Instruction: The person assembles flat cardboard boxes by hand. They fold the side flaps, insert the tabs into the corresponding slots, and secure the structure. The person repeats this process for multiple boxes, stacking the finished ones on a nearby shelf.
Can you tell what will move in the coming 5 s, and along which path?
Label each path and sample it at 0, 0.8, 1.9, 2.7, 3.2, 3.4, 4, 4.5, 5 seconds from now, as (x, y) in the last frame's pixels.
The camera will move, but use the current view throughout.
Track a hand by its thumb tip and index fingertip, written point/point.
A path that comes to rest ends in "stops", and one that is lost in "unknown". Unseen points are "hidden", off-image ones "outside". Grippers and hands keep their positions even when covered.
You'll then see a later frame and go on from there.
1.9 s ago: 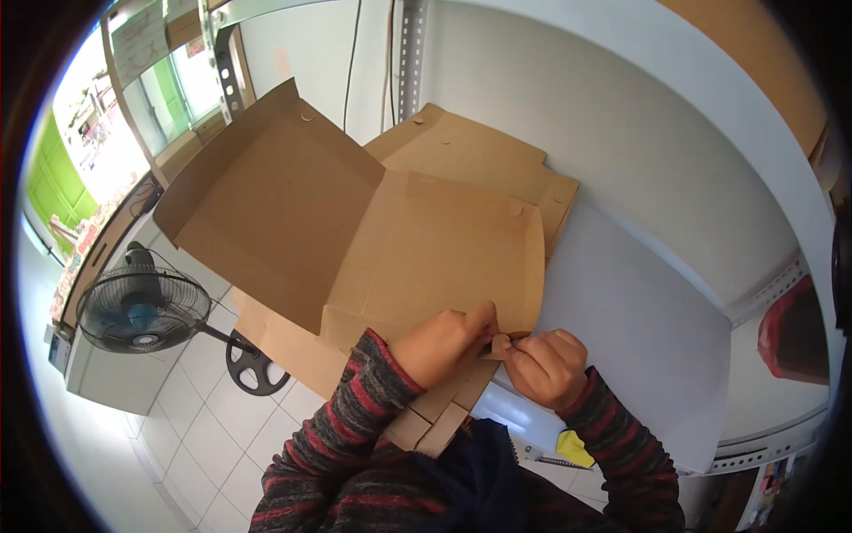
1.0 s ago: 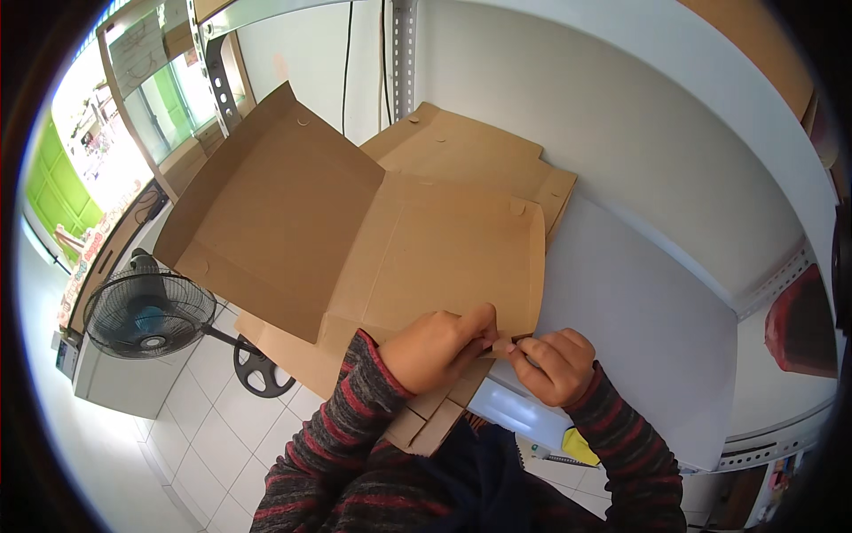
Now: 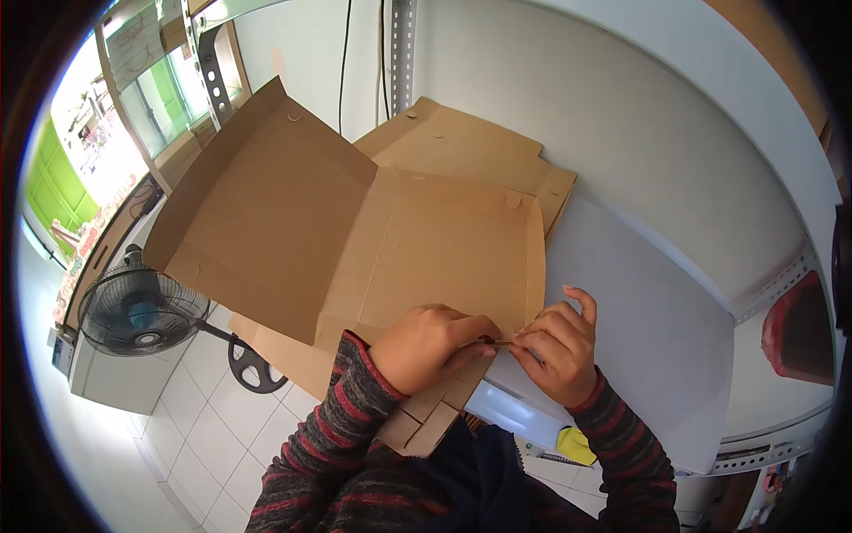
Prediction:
brown cardboard box with hinged lid: (359, 247) (361, 245) (361, 246) (376, 237) (371, 254) (379, 238) (389, 244) (420, 255) (432, 254)
left hand: (490, 352)/(491, 338) (481, 346)/(487, 336) (487, 326)/(497, 311) (513, 224)/(507, 225) (428, 239)/(439, 188) (341, 342)/(350, 295) (355, 328)/(365, 322) (405, 352)/(411, 345) (415, 341)/(415, 334)
right hand: (513, 343)/(521, 345) (506, 345)/(518, 346) (506, 342)/(518, 344) (487, 349)/(506, 353) (520, 331)/(520, 325) (540, 306)/(537, 294) (480, 306)/(473, 280) (503, 307)/(503, 308) (494, 320)/(487, 315)

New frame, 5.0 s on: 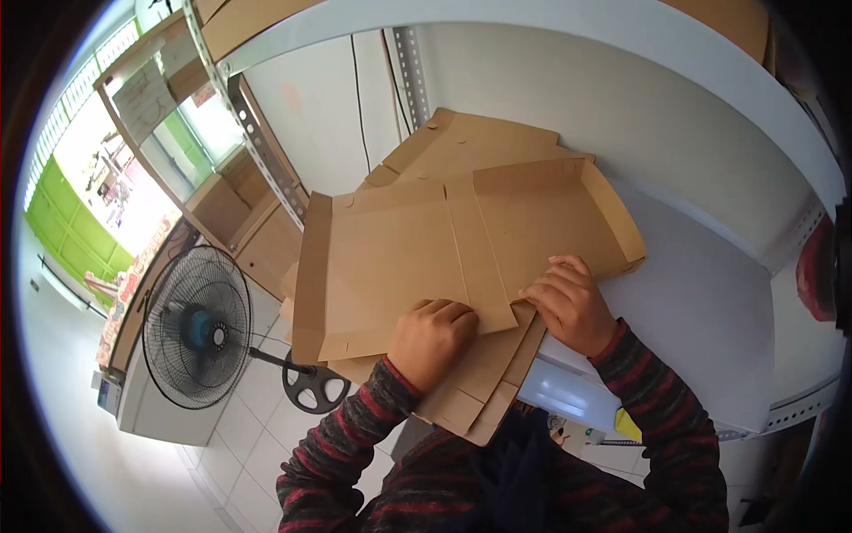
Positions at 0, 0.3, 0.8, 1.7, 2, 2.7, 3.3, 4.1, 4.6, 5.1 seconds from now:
brown cardboard box with hinged lid: (474, 247) (471, 239) (475, 235) (470, 239) (472, 247) (444, 251) (418, 239) (421, 232) (417, 233) (427, 227)
left hand: (469, 330)/(468, 323) (463, 313)/(456, 312) (471, 295)/(471, 295) (462, 302)/(458, 296) (411, 334)/(401, 299) (227, 277)/(238, 286) (368, 311)/(360, 279) (398, 292)/(400, 289) (430, 285)/(437, 283) (445, 291)/(451, 274)
right hand: (539, 299)/(532, 296) (532, 307)/(527, 303) (528, 323)/(523, 310) (539, 299)/(540, 297) (538, 303)/(540, 302) (530, 317)/(530, 314) (476, 296)/(478, 293) (478, 297)/(479, 295) (481, 309)/(475, 300) (482, 311)/(478, 305)

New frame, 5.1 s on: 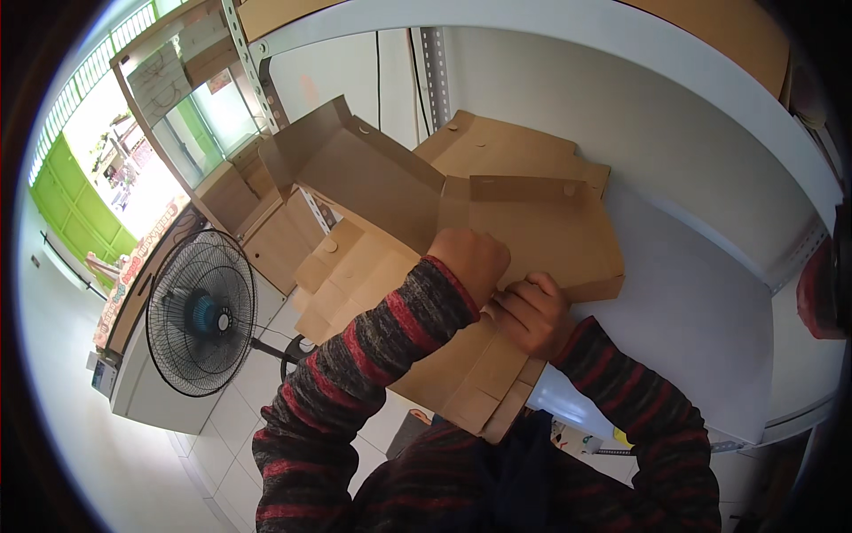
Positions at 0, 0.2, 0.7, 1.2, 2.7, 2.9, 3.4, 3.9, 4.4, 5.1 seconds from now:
left hand: (463, 291)/(471, 274) (460, 294)/(470, 277) (474, 297)/(473, 278) (471, 303)/(473, 276) (485, 299)/(485, 297) (476, 300)/(480, 295) (468, 296)/(470, 294) (483, 307)/(486, 294) (411, 299)/(422, 289) (437, 329)/(442, 322)

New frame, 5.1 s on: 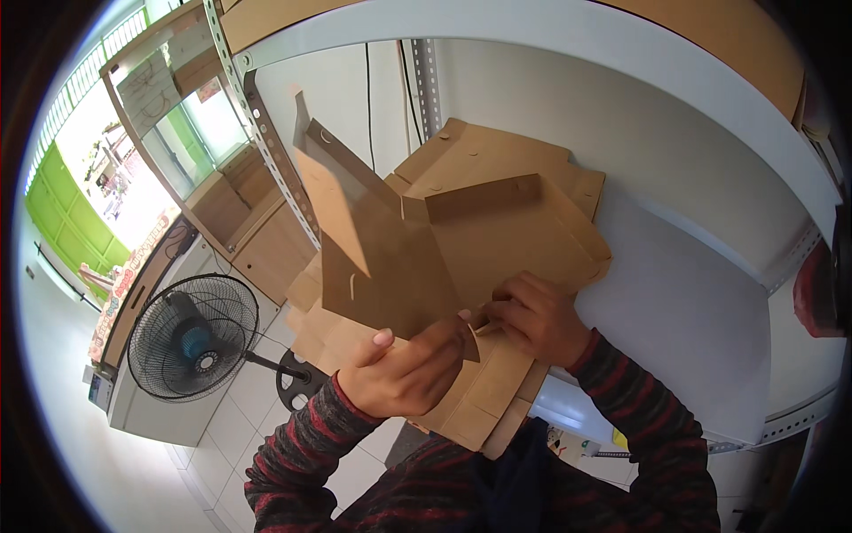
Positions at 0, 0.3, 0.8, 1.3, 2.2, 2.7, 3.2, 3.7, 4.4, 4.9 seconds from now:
brown cardboard box with hinged lid: (434, 253) (441, 255) (440, 252) (436, 252) (444, 255) (461, 254) (493, 240) (502, 241) (515, 234) (538, 253)
left hand: (434, 351)/(438, 343) (443, 355)/(451, 342) (446, 354)/(454, 340) (445, 352)/(451, 343) (440, 346)/(444, 341) (378, 332)/(389, 317) (380, 358)/(386, 347) (422, 373)/(429, 358) (456, 395)/(463, 371) (435, 250)/(416, 190)
right hand: (500, 321)/(497, 312) (511, 331)/(503, 321) (511, 323)/(505, 313) (510, 320)/(507, 311) (501, 318)/(501, 315) (523, 299)/(524, 301) (541, 278)/(543, 282) (542, 252)/(578, 204) (577, 217)/(595, 196) (627, 196)/(613, 177)

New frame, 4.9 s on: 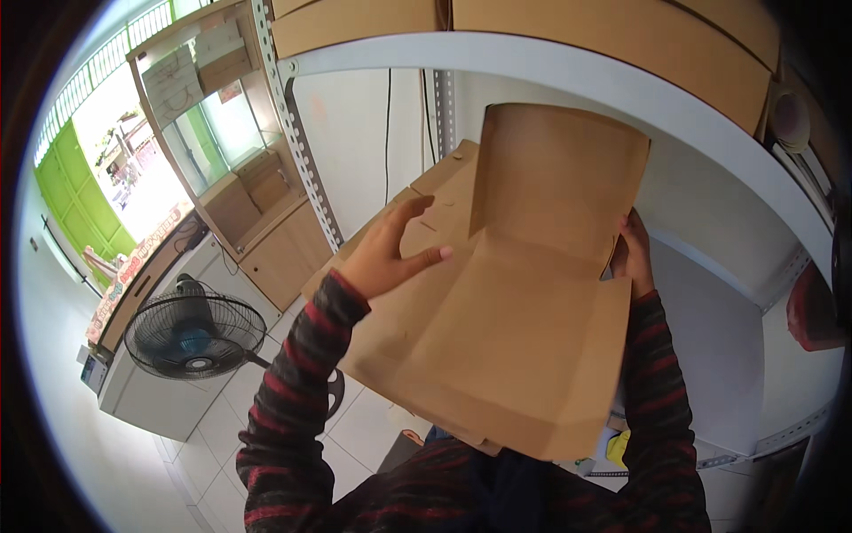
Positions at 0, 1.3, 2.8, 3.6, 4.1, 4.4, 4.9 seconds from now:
brown cardboard box with hinged lid: (539, 266) (450, 260) (510, 230) (503, 243) (507, 242) (472, 253) (500, 239)
left hand: (447, 255)/(432, 201) (353, 211)/(364, 218) (478, 292)/(482, 283) (472, 314)/(488, 311) (487, 327)/(501, 322) (508, 309)/(505, 302) (503, 295)/(514, 287)
right hand: (622, 215)/(611, 198) (614, 237)/(587, 238) (551, 285)/(555, 261) (548, 277)/(548, 274) (545, 288)/(546, 284) (535, 307)/(537, 305) (551, 277)/(549, 268)

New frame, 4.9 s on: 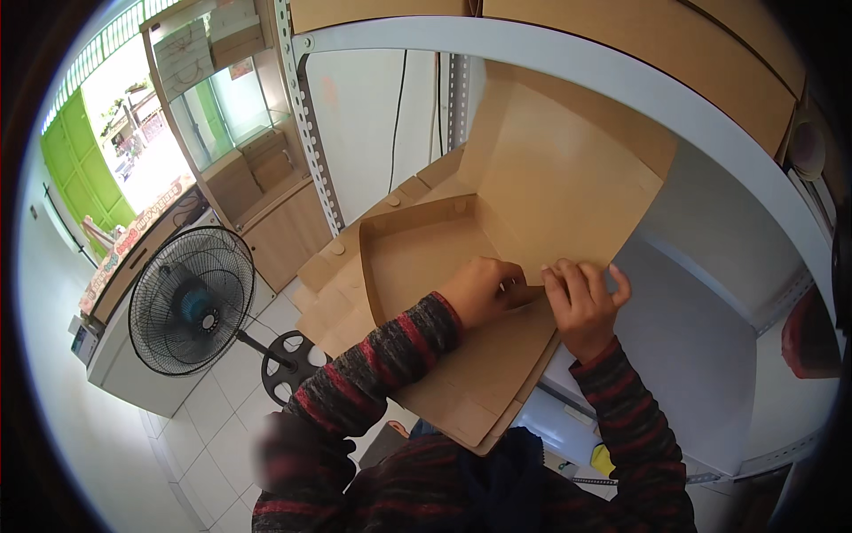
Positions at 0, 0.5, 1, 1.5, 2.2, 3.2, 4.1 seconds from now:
left hand: (504, 292)/(516, 286) (504, 294)/(511, 290) (503, 300)/(507, 295) (502, 298)/(507, 292) (505, 299)/(506, 292) (499, 307)/(501, 300) (513, 295)/(505, 290)
right hand: (555, 279)/(553, 269) (531, 313)/(533, 318) (527, 313)/(527, 313) (525, 311)/(524, 310) (526, 311)/(525, 311) (530, 304)/(528, 306) (576, 264)/(590, 243)

